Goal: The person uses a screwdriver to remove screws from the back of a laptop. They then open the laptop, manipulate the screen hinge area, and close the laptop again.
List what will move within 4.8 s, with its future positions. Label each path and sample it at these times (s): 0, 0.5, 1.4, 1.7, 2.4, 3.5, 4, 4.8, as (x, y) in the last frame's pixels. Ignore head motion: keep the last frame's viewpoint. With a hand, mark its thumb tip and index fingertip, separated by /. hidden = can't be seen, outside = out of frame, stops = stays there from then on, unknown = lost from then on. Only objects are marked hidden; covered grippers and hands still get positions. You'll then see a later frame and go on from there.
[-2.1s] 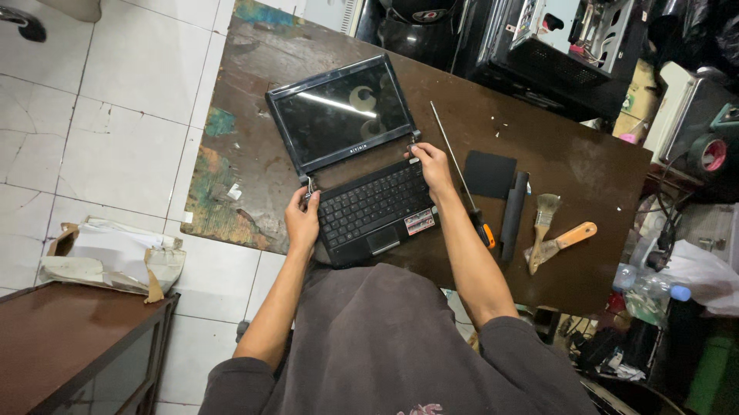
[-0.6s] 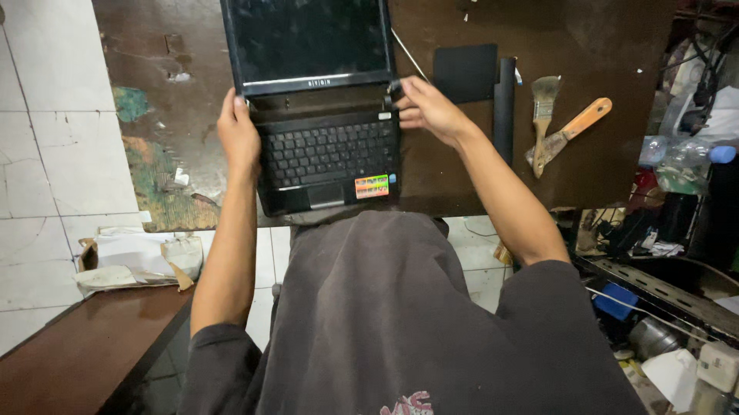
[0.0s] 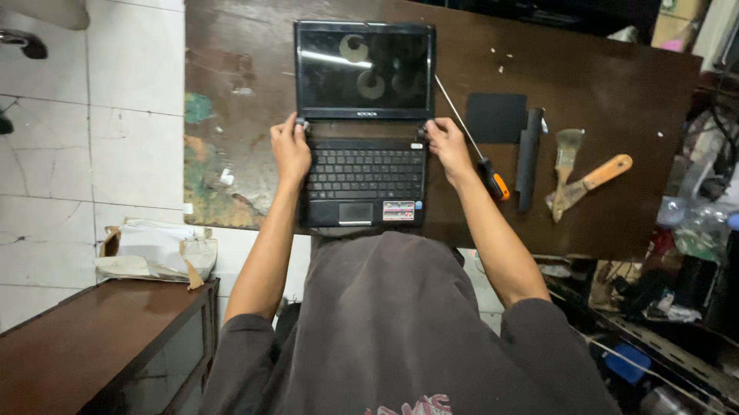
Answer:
left hand: (299, 127)/(295, 115) (271, 151)/(272, 125) (298, 126)/(299, 118) (297, 134)/(303, 117) (307, 113)/(305, 123) (300, 112)/(301, 123) (300, 111)/(302, 123) (300, 137)/(312, 113)
right hand: (429, 122)/(429, 121) (421, 128)/(433, 118) (423, 134)/(435, 120) (425, 134)/(435, 120) (426, 134)/(438, 121) (421, 141)/(431, 121) stops

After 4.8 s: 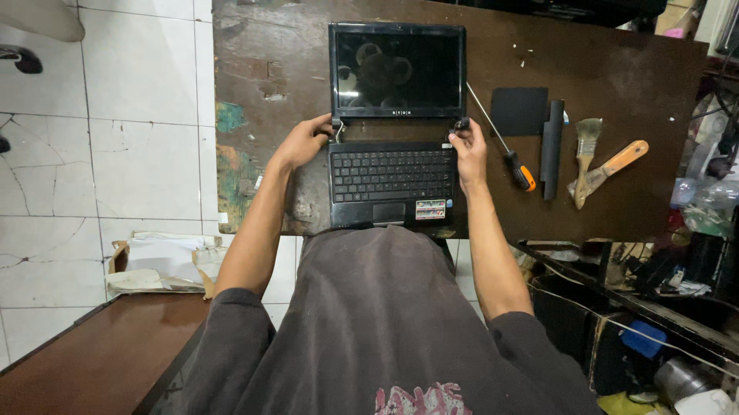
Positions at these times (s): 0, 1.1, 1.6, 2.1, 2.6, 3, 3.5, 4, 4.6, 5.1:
left hand: (331, 139)/(341, 115) (338, 150)/(338, 125) (342, 147)/(338, 123) (342, 119)/(339, 122) (341, 122)/(334, 122) (336, 117)/(331, 117) (330, 110)/(324, 110) (324, 118)/(320, 114) (323, 131)/(321, 124) (327, 134)/(323, 125)
right hand: (451, 136)/(464, 117) (471, 115)/(467, 114) (471, 121)/(467, 116) (466, 121)/(464, 117) (462, 118)/(461, 113) (459, 114)/(458, 110) (450, 110)/(451, 108) (449, 111)/(450, 102) (450, 118)/(452, 104) (449, 126)/(456, 115)

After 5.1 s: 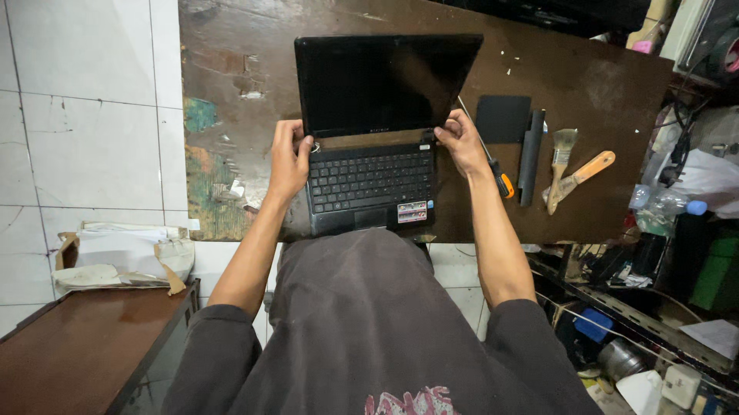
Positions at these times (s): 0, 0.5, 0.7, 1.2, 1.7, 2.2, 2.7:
small black laptop: (378, 138) (377, 162) (376, 176) (386, 183) (387, 193) stops
left hand: (311, 138)/(307, 129) (311, 142)/(312, 130) (311, 144)/(316, 133) (306, 152)/(323, 140) (309, 162)/(327, 148) (297, 170)/(300, 132) (322, 177)/(306, 151)
right hand: (435, 130)/(443, 119) (435, 138)/(444, 123) (431, 138)/(439, 129) (440, 147)/(439, 135) (448, 146)/(438, 140) (448, 147)/(437, 141) (445, 153)/(436, 140)

